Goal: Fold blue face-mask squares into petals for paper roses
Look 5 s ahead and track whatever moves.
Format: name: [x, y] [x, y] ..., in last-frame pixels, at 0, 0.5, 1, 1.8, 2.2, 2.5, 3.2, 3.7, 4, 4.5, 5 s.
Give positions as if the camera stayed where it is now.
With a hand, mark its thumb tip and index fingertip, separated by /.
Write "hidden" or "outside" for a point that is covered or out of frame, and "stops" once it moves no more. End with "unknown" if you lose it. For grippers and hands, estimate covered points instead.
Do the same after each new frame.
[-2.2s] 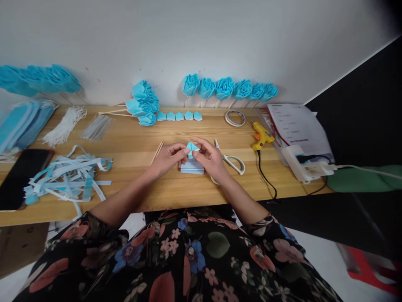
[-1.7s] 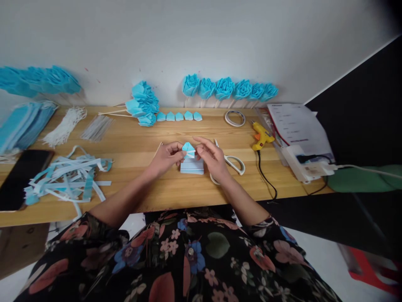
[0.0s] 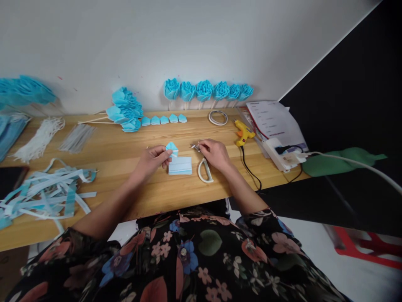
right hand: [200, 146]/[197, 146] [202, 142]/[199, 145] [185, 151]/[178, 150] [186, 153]/[179, 152] [185, 153]/[178, 151] [184, 154]/[177, 152] [182, 156]/[175, 153] [183, 150]/[176, 144] [178, 154]/[172, 143] [175, 148]/[169, 139] [179, 141]/[174, 135]

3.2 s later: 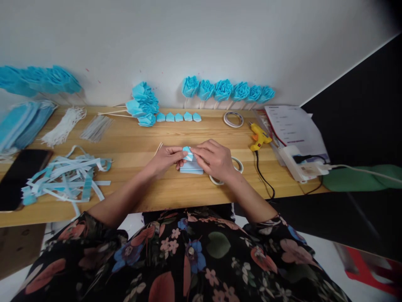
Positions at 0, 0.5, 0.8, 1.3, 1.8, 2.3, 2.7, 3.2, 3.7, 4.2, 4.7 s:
blue mask-fabric petal piece: [188, 154] [188, 151] [189, 150] [188, 149] [189, 148] [189, 146] [190, 145] [187, 146] stops
left hand: [192, 154]/[187, 159] [191, 153]/[185, 161] [191, 154]/[184, 159] [189, 150]/[182, 156] [192, 155]/[183, 157] [188, 148]/[182, 151] [188, 150]/[183, 153] [184, 149]/[181, 152] [183, 148]/[180, 151] [189, 150]/[183, 152] [185, 150]/[181, 153]
right hand: [196, 155]/[189, 151] [197, 149]/[191, 142] [192, 152]/[187, 141] [190, 146]/[184, 136] [195, 139]/[189, 133] [191, 147]/[188, 133] [189, 149]/[186, 133] [191, 149]/[187, 130] [191, 147]/[188, 134] [186, 152]/[184, 137] [189, 151]/[185, 134]

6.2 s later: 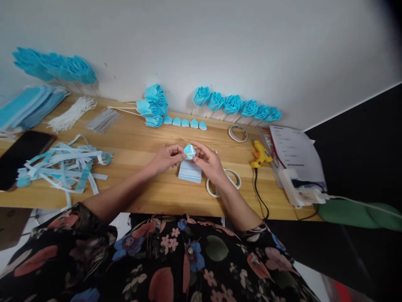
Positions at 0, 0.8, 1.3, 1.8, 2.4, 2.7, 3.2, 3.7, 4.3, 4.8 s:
blue mask-fabric petal piece: [189, 152] [221, 125] [211, 131] stops
blue mask-fabric petal piece: [190, 170] [190, 170] [190, 170] [190, 170] [190, 170] [189, 170] [189, 171] [185, 156] [183, 151] [182, 147]
left hand: [188, 157]/[182, 158] [184, 151]/[185, 150] [187, 156]/[186, 157] [186, 155]/[186, 157] [186, 155]/[186, 158] [185, 153]/[185, 156] [187, 151]/[189, 154] [188, 157]/[192, 148] [187, 154]/[191, 147] [187, 153]/[187, 138]
right hand: [191, 157]/[189, 142] [223, 127]/[220, 123] [214, 136]/[211, 128] [210, 132]/[210, 126] [198, 166]/[198, 164] [190, 170]/[194, 164] [192, 166]/[194, 168] [196, 151]/[191, 141] [193, 156]/[192, 157] [193, 152]/[192, 150]

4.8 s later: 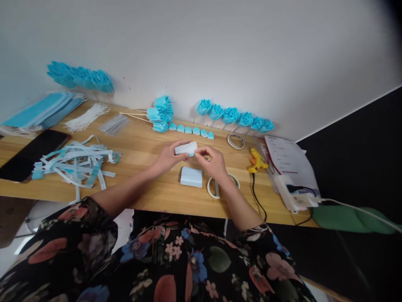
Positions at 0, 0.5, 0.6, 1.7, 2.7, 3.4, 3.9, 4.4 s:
blue mask-fabric petal piece: [186, 149] [194, 146] [194, 145] [192, 154] [190, 150] [190, 150] [193, 150] [194, 151]
left hand: [191, 155]/[190, 142] [191, 152]/[188, 136] [192, 153]/[191, 144] [191, 156]/[186, 164] [190, 153]/[186, 159] [190, 157]/[186, 164] [191, 158]/[188, 164] [190, 156]/[185, 161]
right hand: [196, 154]/[195, 152] [195, 152]/[197, 136] [196, 152]/[198, 137] [199, 152]/[195, 145] [197, 160]/[189, 155] [196, 156]/[195, 157] [197, 155]/[198, 146] [194, 157]/[193, 146]

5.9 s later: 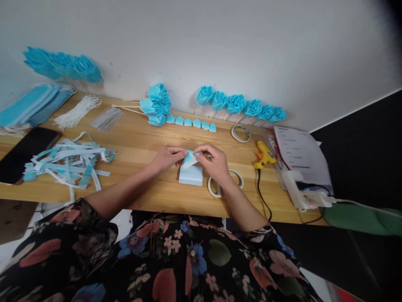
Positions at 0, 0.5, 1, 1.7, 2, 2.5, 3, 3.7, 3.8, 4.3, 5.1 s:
blue mask-fabric petal piece: [190, 159] [189, 157] [190, 155] [197, 152] [196, 151] [196, 151] [195, 151] [204, 154] [205, 148] [200, 145] [201, 149]
left hand: [189, 153]/[187, 160] [190, 151]/[189, 155] [190, 150]/[188, 154] [190, 155]/[187, 158] [189, 154]/[185, 158] [189, 154]/[185, 159] [192, 151]/[186, 156] [203, 155]/[194, 158] [204, 150]/[194, 153] [201, 149]/[192, 152] [200, 152]/[193, 154]
right hand: [196, 154]/[194, 154] [196, 156]/[191, 156] [192, 155]/[190, 155] [196, 152]/[201, 159] [197, 149]/[200, 158] [194, 151]/[199, 156] [196, 151]/[202, 158] [209, 142]/[205, 150] [216, 139]/[208, 148] [201, 149]/[205, 154] [202, 147]/[206, 155]

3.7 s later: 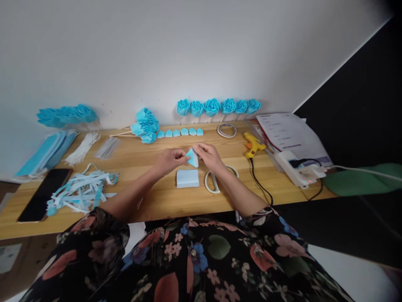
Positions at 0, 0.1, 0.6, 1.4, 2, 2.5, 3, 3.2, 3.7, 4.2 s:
blue mask-fabric petal piece: [192, 157] [191, 152] [187, 150] [190, 154] [189, 154] [187, 152] stops
left hand: [191, 159]/[185, 163] [191, 154]/[184, 159] [189, 154]/[183, 158] [189, 156]/[185, 160] [188, 155]/[184, 159] [188, 153]/[183, 159] [186, 150]/[182, 156] [186, 149]/[181, 157] [186, 151]/[182, 158] [188, 154]/[183, 159]
right hand: [192, 146]/[193, 154] [197, 142]/[195, 151] [188, 154]/[195, 157] [190, 152]/[196, 158] [189, 152]/[193, 158] [192, 150]/[189, 149] [189, 155]/[183, 155] [187, 155]/[185, 155] [188, 153]/[189, 151] [188, 155]/[185, 148]

